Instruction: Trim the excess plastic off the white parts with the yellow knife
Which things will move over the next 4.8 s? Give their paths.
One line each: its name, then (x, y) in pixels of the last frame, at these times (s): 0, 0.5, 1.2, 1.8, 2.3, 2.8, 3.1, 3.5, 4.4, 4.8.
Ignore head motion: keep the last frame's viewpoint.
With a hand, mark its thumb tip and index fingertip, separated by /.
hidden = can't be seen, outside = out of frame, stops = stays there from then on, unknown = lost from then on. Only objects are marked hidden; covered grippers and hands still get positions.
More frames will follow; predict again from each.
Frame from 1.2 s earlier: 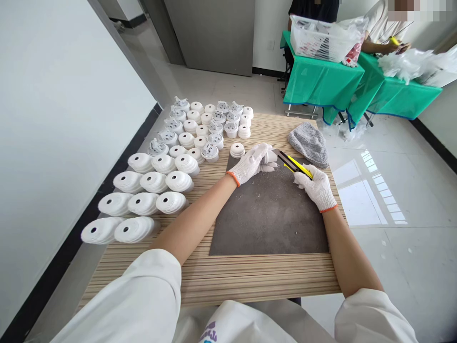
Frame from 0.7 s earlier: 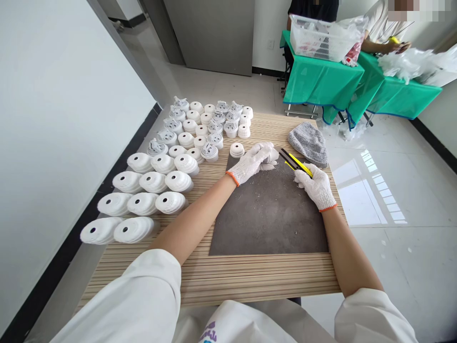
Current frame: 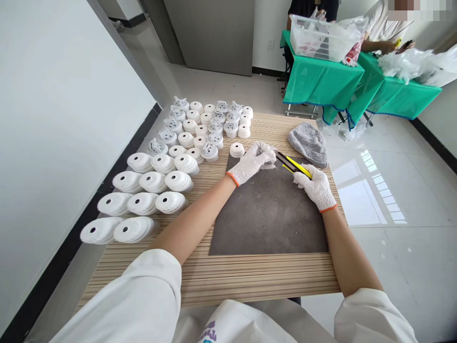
left hand: (275, 155)/(265, 152) (276, 161)/(276, 147) (277, 160)/(276, 147) (276, 162)/(276, 141) (275, 159)/(275, 144) stops

